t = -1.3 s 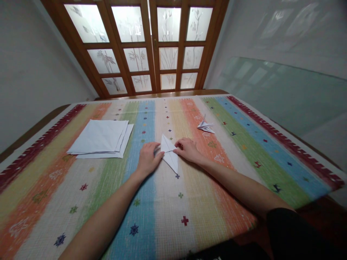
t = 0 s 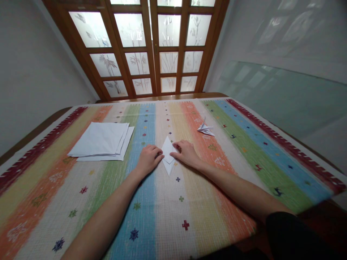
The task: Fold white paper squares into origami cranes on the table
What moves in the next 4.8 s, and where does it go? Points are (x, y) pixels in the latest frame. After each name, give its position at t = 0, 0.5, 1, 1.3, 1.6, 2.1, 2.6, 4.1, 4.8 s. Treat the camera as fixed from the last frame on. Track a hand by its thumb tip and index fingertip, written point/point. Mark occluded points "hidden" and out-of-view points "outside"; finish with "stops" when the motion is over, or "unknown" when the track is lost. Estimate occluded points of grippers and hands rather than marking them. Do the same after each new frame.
white partly folded origami paper: (168, 155) (168, 155) (169, 154) (167, 154) (168, 154) (167, 154) (169, 154) (177, 159) (169, 159)
left hand: (163, 155)/(163, 154) (162, 155)/(162, 148) (162, 153)/(162, 155) (160, 154)/(162, 154) (160, 157)/(160, 157) (169, 162)/(162, 160) (171, 171)/(164, 155) (172, 164)/(174, 163) (164, 164)/(161, 165)
right hand: (172, 153)/(172, 148) (174, 154)/(172, 147) (173, 152)/(174, 153) (175, 153)/(172, 155) (174, 157)/(174, 158) (175, 159)/(174, 160) (182, 154)/(175, 149) (183, 153)/(179, 147) (172, 168)/(176, 168)

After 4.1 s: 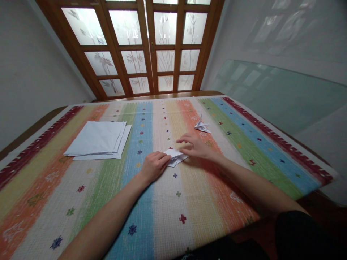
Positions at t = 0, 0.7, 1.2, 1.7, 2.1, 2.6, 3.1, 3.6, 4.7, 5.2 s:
white partly folded origami paper: (174, 156) (167, 156) (166, 157) (167, 156) (169, 156) (168, 156) (167, 157) (168, 157) (166, 157) (165, 157)
left hand: (169, 161)/(171, 159) (161, 161)/(158, 162) (158, 156)/(155, 159) (153, 156)/(151, 154) (175, 182)/(169, 158) (160, 174)/(152, 155) (164, 183)/(163, 160) (170, 177)/(168, 160) (159, 155)/(158, 157) (156, 159)/(154, 161)
right hand: (179, 150)/(175, 144) (169, 165)/(173, 165) (170, 156)/(174, 160) (171, 157)/(175, 155) (170, 156)/(172, 145) (176, 158)/(174, 143) (174, 158)/(167, 156) (169, 153)/(168, 150) (169, 153)/(168, 156) (170, 157)/(169, 158)

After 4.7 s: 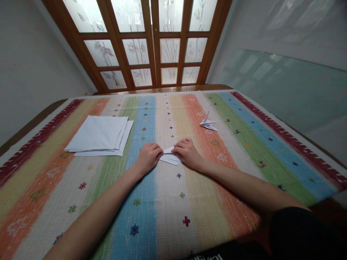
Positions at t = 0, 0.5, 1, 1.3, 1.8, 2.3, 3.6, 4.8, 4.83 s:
white partly folded origami paper: (170, 155) (168, 155) (171, 155) (172, 155) (176, 155) (178, 153) (168, 153) (164, 154) (164, 154)
left hand: (163, 153)/(161, 155) (159, 157)/(157, 159) (176, 182)/(170, 158) (172, 181)/(166, 157) (176, 175)/(174, 158) (174, 159)/(173, 159) (164, 163)/(161, 163) (146, 159)/(141, 163) (146, 159)/(140, 162)
right hand: (173, 151)/(172, 154) (173, 155)/(172, 156) (176, 158)/(172, 156) (183, 159)/(176, 157) (193, 156)/(187, 153) (191, 157)/(188, 152) (174, 159)/(175, 160) (169, 155)/(173, 156) (169, 155)/(173, 156)

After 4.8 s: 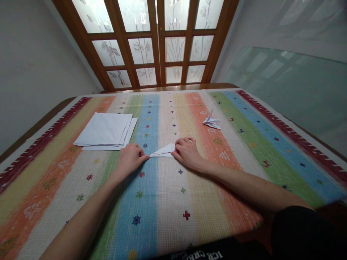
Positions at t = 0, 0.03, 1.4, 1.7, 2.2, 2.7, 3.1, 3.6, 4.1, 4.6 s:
white partly folded origami paper: (166, 151) (166, 151) (168, 152) (168, 153) (170, 153) (170, 152) (173, 151) (177, 150) (172, 137) (171, 141)
left hand: (149, 155)/(144, 158) (149, 154)/(143, 158) (179, 174)/(172, 155) (177, 173)/(169, 156) (174, 172)/(167, 155) (173, 171)/(166, 156) (175, 171)/(173, 155) (176, 162)/(175, 155) (170, 140)/(169, 136) (169, 141)/(168, 140)
right hand: (171, 152)/(176, 153) (171, 152)/(176, 153) (170, 147)/(168, 148) (172, 148)/(170, 151) (172, 149)/(169, 153) (178, 150)/(173, 152) (181, 150)/(175, 149) (188, 140)/(185, 140) (190, 133)/(188, 128) (170, 143)/(172, 145)

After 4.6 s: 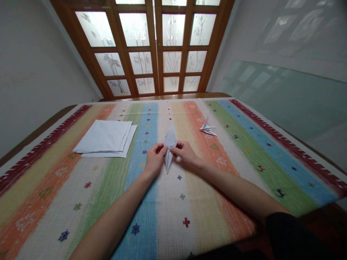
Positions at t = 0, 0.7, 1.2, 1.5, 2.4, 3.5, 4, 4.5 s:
white partly folded origami paper: (170, 147) (168, 150) (169, 153) (169, 153) (169, 147) (164, 144) (163, 146) (165, 147)

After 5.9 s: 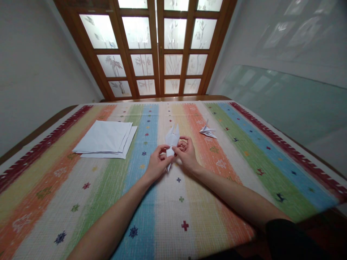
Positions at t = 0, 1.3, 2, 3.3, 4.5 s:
white partly folded origami paper: (171, 145) (170, 152) (169, 154) (171, 147) (169, 145)
left hand: (173, 157)/(169, 149) (169, 156)/(167, 152) (170, 153)/(164, 157) (173, 157)/(169, 149) (166, 151)/(166, 143)
right hand: (173, 147)/(180, 139) (175, 156)/(174, 152) (169, 154)/(173, 155) (169, 157)/(171, 156) (170, 153)/(173, 149)

